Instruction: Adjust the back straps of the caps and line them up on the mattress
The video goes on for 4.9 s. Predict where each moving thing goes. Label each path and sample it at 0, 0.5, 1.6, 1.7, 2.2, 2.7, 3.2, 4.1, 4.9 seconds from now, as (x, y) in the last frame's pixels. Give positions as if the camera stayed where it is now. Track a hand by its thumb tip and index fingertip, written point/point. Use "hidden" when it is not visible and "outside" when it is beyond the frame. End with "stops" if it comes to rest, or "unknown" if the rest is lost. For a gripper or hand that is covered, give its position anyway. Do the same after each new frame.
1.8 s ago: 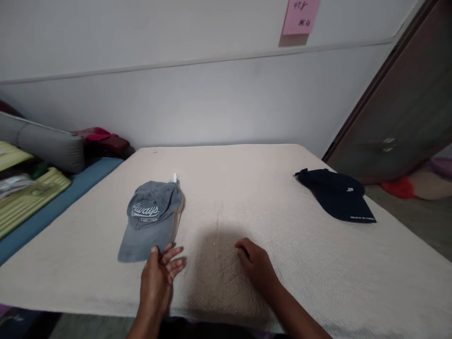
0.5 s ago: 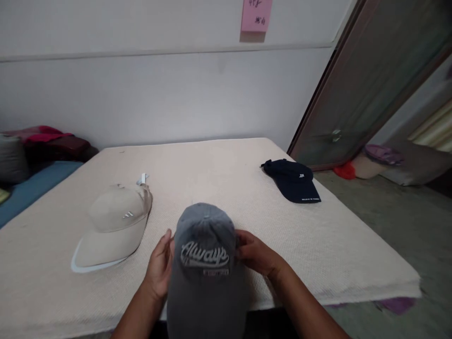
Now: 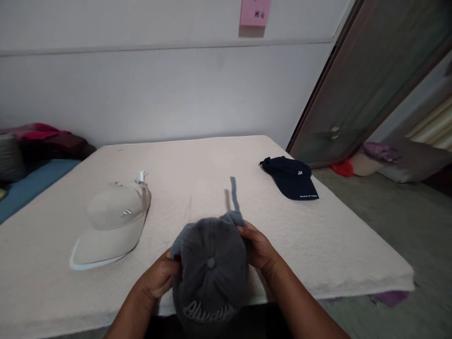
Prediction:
gray "Always" baseball cap: (210, 271) (208, 279) (218, 298) (219, 298) (217, 296) (215, 294) (216, 294) (219, 295) (221, 300)
left hand: (185, 275)/(193, 254) (186, 238)/(188, 238) (210, 240)/(211, 241) (212, 242)/(213, 241) (205, 235)/(207, 240) (205, 235)/(206, 236) (207, 236)/(209, 237) (209, 240)/(209, 247) (215, 248)/(213, 259)
right hand: (236, 227)/(226, 221) (234, 220)/(227, 228) (217, 233)/(220, 237) (214, 239)/(217, 241) (222, 226)/(217, 238) (217, 241)/(217, 251) (220, 235)/(219, 237) (215, 238)/(219, 246) (215, 249)/(209, 246)

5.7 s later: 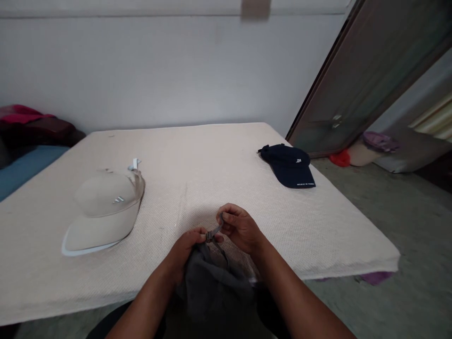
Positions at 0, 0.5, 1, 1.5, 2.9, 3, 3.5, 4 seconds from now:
left hand: (208, 237)/(211, 237) (211, 236)/(207, 240) (216, 237)/(210, 242) (217, 239)/(213, 240) (217, 240)/(213, 239) (217, 241)/(213, 239) (215, 239)/(212, 239) (218, 242)/(215, 241)
right hand: (222, 216)/(222, 215) (215, 234)/(213, 233) (217, 237)/(214, 236) (218, 238)/(214, 234) (218, 235)/(214, 230) (217, 235)/(213, 231) (221, 236)/(217, 232) (218, 240)/(214, 236)

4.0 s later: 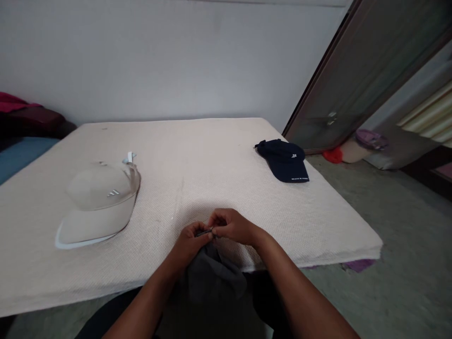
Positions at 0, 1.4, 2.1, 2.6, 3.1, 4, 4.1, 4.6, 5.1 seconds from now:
gray "Always" baseball cap: (215, 281) (212, 280) (211, 278) (210, 277) (211, 275) (212, 273) stops
left hand: (214, 233)/(211, 232) (204, 229)/(205, 229) (203, 229)/(200, 230) (203, 230)/(198, 230) (202, 229)/(199, 230) stops
right hand: (215, 232)/(211, 228) (205, 224)/(208, 226) (203, 230)/(203, 227) (201, 230)/(202, 225) (202, 230)/(199, 226) (201, 231)/(202, 227) (201, 230)/(201, 226) stops

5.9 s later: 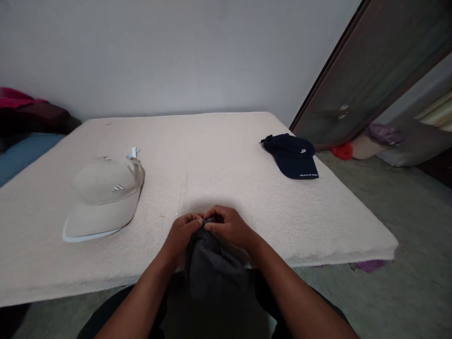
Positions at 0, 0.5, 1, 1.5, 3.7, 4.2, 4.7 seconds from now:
left hand: (205, 222)/(202, 226) (206, 225)/(204, 228) (208, 225)/(208, 228) (204, 224)/(203, 230) (193, 225)/(194, 225) (201, 225)/(205, 231) (200, 222)/(206, 226)
right hand: (208, 226)/(205, 222) (207, 232)/(202, 225) (208, 230)/(205, 225) (208, 230)/(205, 224) (209, 226)/(210, 222) (213, 225)/(210, 220) (219, 212)/(217, 208)

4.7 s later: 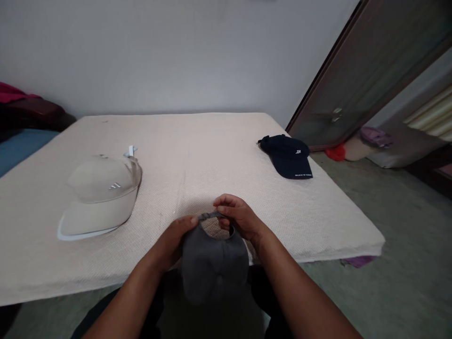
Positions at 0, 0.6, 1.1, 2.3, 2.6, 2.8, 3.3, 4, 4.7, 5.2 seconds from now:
gray "Always" baseball cap: (215, 266) (212, 251) (184, 207) (249, 158) stops
beige baseball cap: (100, 193) (100, 193) (100, 193) (100, 193) (100, 193) (100, 193) (98, 189) (176, 192) (190, 249) (201, 269)
left hand: (198, 220)/(204, 223) (196, 229)/(203, 222) (161, 198)/(164, 187) (173, 204)/(172, 201) (143, 212)/(139, 209) (129, 221)/(127, 217) (117, 213)/(124, 214) (179, 231)/(191, 240) (164, 217)/(168, 214) (194, 231)/(200, 229)
right hand: (217, 210)/(215, 206) (224, 192)/(222, 191) (235, 207)/(230, 208) (262, 180)/(268, 183) (224, 194)/(227, 194) (202, 206)/(203, 205) (198, 210)/(198, 208) (214, 185)/(206, 190) (204, 234)/(198, 228) (224, 199)/(217, 205)

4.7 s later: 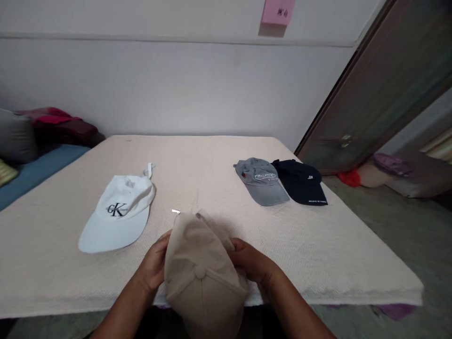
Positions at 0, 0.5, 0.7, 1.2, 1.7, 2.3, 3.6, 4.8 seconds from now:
beige baseball cap: (205, 273) (216, 298) (218, 300) (214, 306) (213, 307) (215, 310) (216, 314) (218, 315)
left hand: (181, 236)/(185, 232) (210, 254)/(215, 252) (209, 254)/(212, 251) (210, 252)/(209, 252) (207, 250)/(208, 248) (214, 253)/(213, 254) (216, 260)/(216, 261) (218, 266)/(221, 265)
right hand: (221, 258)/(214, 251) (240, 222)/(233, 228) (240, 224)/(229, 232) (230, 248)/(229, 253) (224, 252)/(227, 263) (222, 256)/(225, 264) (220, 260)/(224, 265) (222, 263)/(217, 256)

